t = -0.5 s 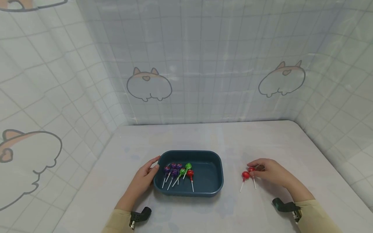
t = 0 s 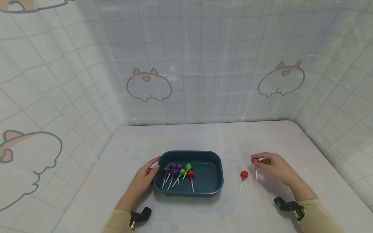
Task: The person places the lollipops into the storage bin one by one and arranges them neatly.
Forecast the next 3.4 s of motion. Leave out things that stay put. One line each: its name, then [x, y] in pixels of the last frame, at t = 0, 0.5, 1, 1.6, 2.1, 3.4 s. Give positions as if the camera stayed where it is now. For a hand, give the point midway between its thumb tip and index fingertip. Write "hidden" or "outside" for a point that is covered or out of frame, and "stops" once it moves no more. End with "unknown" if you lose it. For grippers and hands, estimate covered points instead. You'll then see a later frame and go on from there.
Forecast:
red lollipop with white stick: [255, 164] [255, 162] [249, 160] [225, 156] [204, 162] [195, 171]
right hand: [249, 163] [249, 161] [243, 160] [219, 155] [198, 162] [188, 171]

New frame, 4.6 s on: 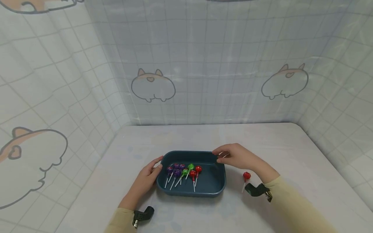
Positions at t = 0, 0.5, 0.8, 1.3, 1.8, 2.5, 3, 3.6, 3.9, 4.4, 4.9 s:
red lollipop with white stick: [246, 178] [246, 178] [246, 178] [246, 178] [246, 178] [247, 174] [248, 169] [244, 166] [235, 160] [218, 158] [206, 170]
right hand: [210, 159] [222, 158] [231, 161] [242, 168] [240, 175] [241, 173] [241, 169] [239, 164] [229, 159] [212, 157] [200, 169]

